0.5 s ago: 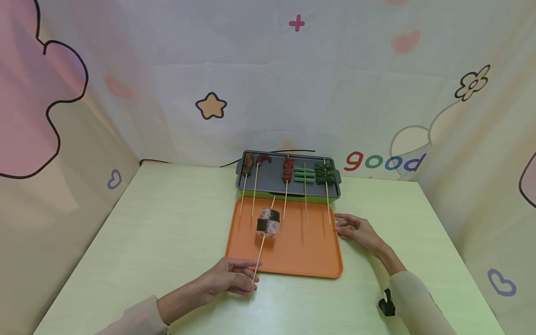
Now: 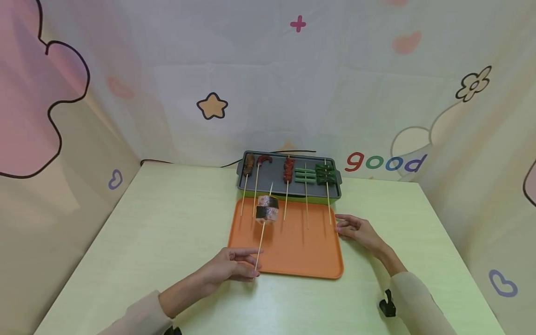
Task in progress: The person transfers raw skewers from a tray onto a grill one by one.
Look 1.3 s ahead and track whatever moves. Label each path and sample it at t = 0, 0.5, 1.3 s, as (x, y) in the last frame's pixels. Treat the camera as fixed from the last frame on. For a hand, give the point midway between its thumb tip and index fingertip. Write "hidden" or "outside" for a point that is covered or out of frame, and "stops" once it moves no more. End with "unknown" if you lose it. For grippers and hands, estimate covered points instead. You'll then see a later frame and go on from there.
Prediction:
skewer with pink meat roll and black band: (267, 209) (268, 193) (272, 174)
left hand: (264, 254) (267, 230) (273, 198)

